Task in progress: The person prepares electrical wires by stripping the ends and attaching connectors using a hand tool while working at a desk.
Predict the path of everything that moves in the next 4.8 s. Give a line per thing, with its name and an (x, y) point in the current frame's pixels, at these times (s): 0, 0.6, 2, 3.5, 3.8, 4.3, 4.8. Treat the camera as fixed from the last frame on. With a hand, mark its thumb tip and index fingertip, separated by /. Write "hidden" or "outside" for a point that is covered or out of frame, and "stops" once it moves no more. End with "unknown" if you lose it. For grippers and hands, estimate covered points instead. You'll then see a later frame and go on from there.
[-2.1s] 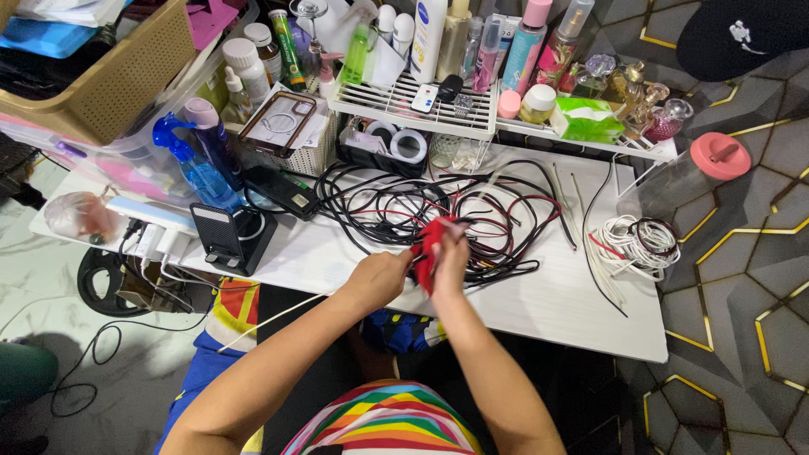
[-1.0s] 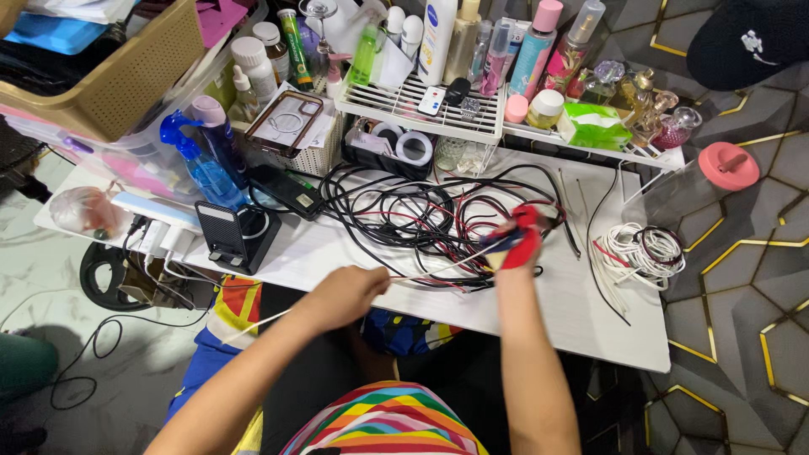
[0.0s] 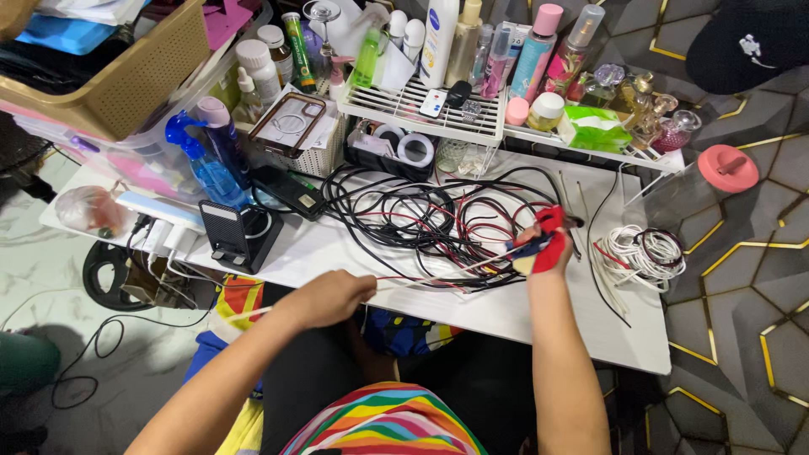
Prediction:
red, pink and navy cloth: (544, 241) (549, 241) (523, 241) (524, 243) (562, 241) (454, 265) (504, 261)
white wire: (398, 281) (397, 255) (391, 278) (405, 274) (402, 277) (405, 271) (395, 281)
left hand: (369, 296)/(368, 294) (369, 255)/(368, 257) (383, 281)/(377, 282) (390, 284)/(390, 281) (380, 284)/(379, 280) (421, 270)/(418, 268) (406, 290)/(410, 283)
right hand: (558, 223)/(543, 223) (578, 214)/(556, 220) (534, 232)/(530, 219) (547, 230)/(533, 222) (581, 231)/(567, 228) (467, 250)/(468, 238) (516, 246)/(521, 224)

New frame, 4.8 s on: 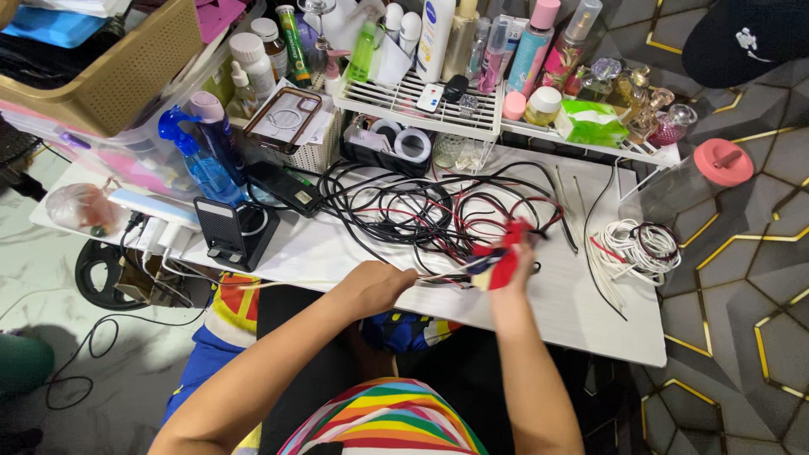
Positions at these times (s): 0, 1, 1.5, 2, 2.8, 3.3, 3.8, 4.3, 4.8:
red, pink and navy cloth: (501, 258) (577, 288) (578, 244) (515, 216) (515, 226) (526, 246) (521, 231) (557, 212) (518, 230)
white wire: (392, 278) (379, 231) (565, 306) (541, 160) (499, 191) (492, 214) (445, 258) (392, 243) (402, 225)
left hand: (403, 286)/(407, 280) (469, 232)/(468, 229) (507, 156)/(510, 121) (447, 239)/(457, 225) (433, 233)/(436, 225) (443, 244)/(446, 236) (372, 282)/(380, 275) (274, 258)/(278, 256) (358, 245)/(358, 239)
right hand: (512, 242)/(517, 221) (595, 264)/(592, 267) (574, 216)/(574, 208) (530, 181)/(528, 180) (554, 191)/(543, 183) (579, 234)/(553, 202) (547, 193)/(530, 213) (582, 181)/(570, 192) (559, 211)/(530, 212)

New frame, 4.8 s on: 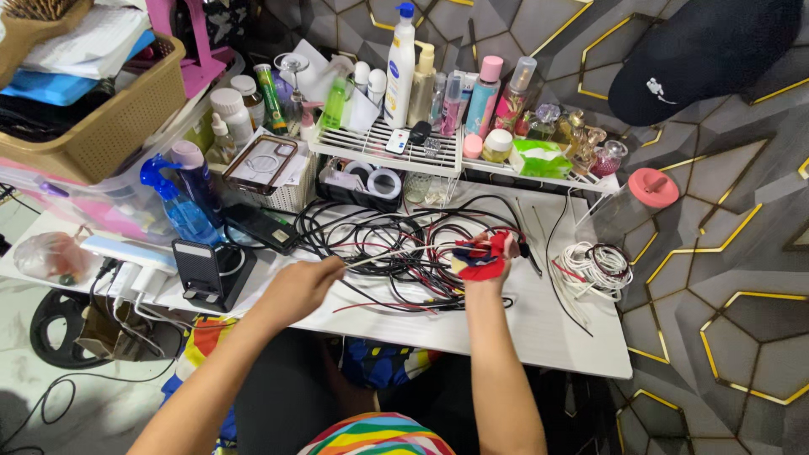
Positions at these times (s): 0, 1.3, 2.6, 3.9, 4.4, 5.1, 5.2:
red, pink and navy cloth: (483, 257) (493, 264) (448, 288) (492, 293) (479, 305) (467, 300) (465, 301)
white wire: (379, 257) (351, 305) (404, 295) (509, 253) (441, 261) (397, 251) (398, 253)
left hand: (342, 275)/(340, 270) (295, 307)/(308, 304) (383, 300)/(398, 298) (388, 331)/(385, 321) (409, 305)/(416, 305) (413, 285)/(416, 281) (410, 285)/(415, 281)
right hand: (516, 237)/(492, 240) (508, 242)/(498, 253) (471, 267)/(455, 269) (496, 274)/(495, 267) (478, 283)/(475, 261) (467, 283)/(454, 264) (464, 283)/(450, 265)

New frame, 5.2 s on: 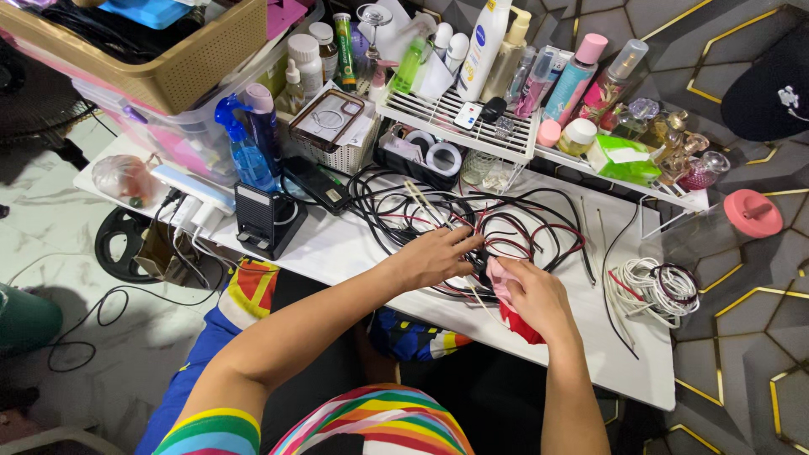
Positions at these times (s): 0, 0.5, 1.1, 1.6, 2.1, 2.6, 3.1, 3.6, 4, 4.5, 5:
red, pink and navy cloth: (511, 301) (555, 288) (522, 299) stops
white wire: (446, 235) (431, 241) (448, 239) (448, 240) (447, 236) (448, 236) (465, 234) (484, 239) (485, 231) (474, 208) (464, 222)
left hand: (453, 271)/(459, 268) (424, 242)/(435, 239) (430, 244)/(432, 243) (437, 247)/(439, 245) (434, 241)/(432, 234) (437, 238)/(434, 233) (439, 241)/(446, 236) (458, 242)/(453, 242) (456, 242)/(461, 239) (475, 220)/(479, 221) (466, 206)/(473, 211)
right hand: (512, 280)/(500, 258) (567, 272)/(561, 264) (471, 256)/(488, 216) (480, 254)/(500, 255) (495, 256)/(506, 235) (501, 250)/(512, 248) (523, 240)/(533, 232) (531, 233)/(539, 227) (542, 215)/(536, 225) (487, 224)/(484, 211) (523, 287)/(516, 269)

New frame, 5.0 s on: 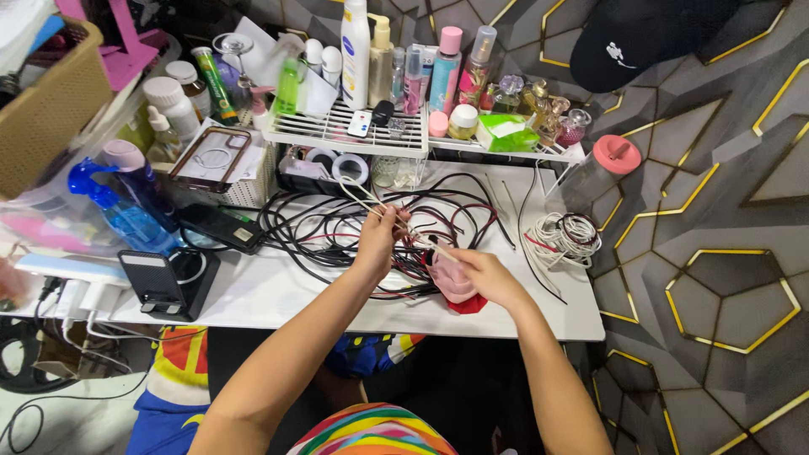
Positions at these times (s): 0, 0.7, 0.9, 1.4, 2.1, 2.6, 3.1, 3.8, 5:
red, pink and navy cloth: (455, 281) (455, 281) (455, 281) (454, 269) (482, 249) (501, 251) (518, 258) (524, 258) (463, 280)
white wire: (392, 221) (531, 236) (526, 232) (512, 226) stops
short black wire: hidden hidden hidden hidden hidden hidden (433, 273) (437, 233) (371, 217)
left hand: (391, 206)/(399, 209) (380, 228)/(385, 230) (373, 235)/(376, 237) (358, 235)/(363, 238) (374, 236)/(372, 232) (457, 299)/(456, 281) (436, 282)/(439, 279) (437, 233)/(441, 233) (361, 208)/(367, 206)
right hand: (460, 267)/(450, 252) (542, 263)/(539, 246) (530, 251)/(529, 236) (444, 252)/(451, 231) (492, 230)/(493, 229) (515, 228)/(498, 226) (542, 237)/(519, 233) (543, 237)/(520, 232) (435, 265)/(437, 260)

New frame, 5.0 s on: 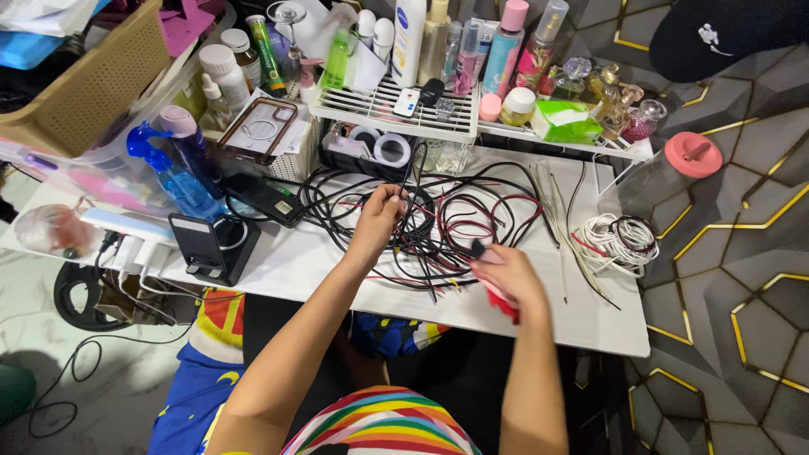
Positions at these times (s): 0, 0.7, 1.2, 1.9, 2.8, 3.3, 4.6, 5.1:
red, pink and navy cloth: (497, 286) (435, 250) (454, 252) (531, 240) (526, 224) (518, 227) (522, 240) (456, 247)
short black wire: (407, 209) (410, 210) (424, 212) (430, 211) (427, 223) (428, 226) (418, 207) (480, 213)
left hand: (398, 198)/(404, 196) (403, 207)/(408, 207) (402, 218)/(402, 205) (396, 219)/(414, 198) (411, 228)/(415, 229) (414, 231)/(417, 242) (404, 215)/(410, 223) (435, 260)/(436, 242)
right hand: (469, 265)/(472, 259) (430, 214)/(431, 209) (442, 218)/(444, 181) (459, 226)/(441, 213) (461, 224)/(444, 220) (456, 224)/(443, 221) (541, 218)/(533, 218) (459, 225)/(459, 219)

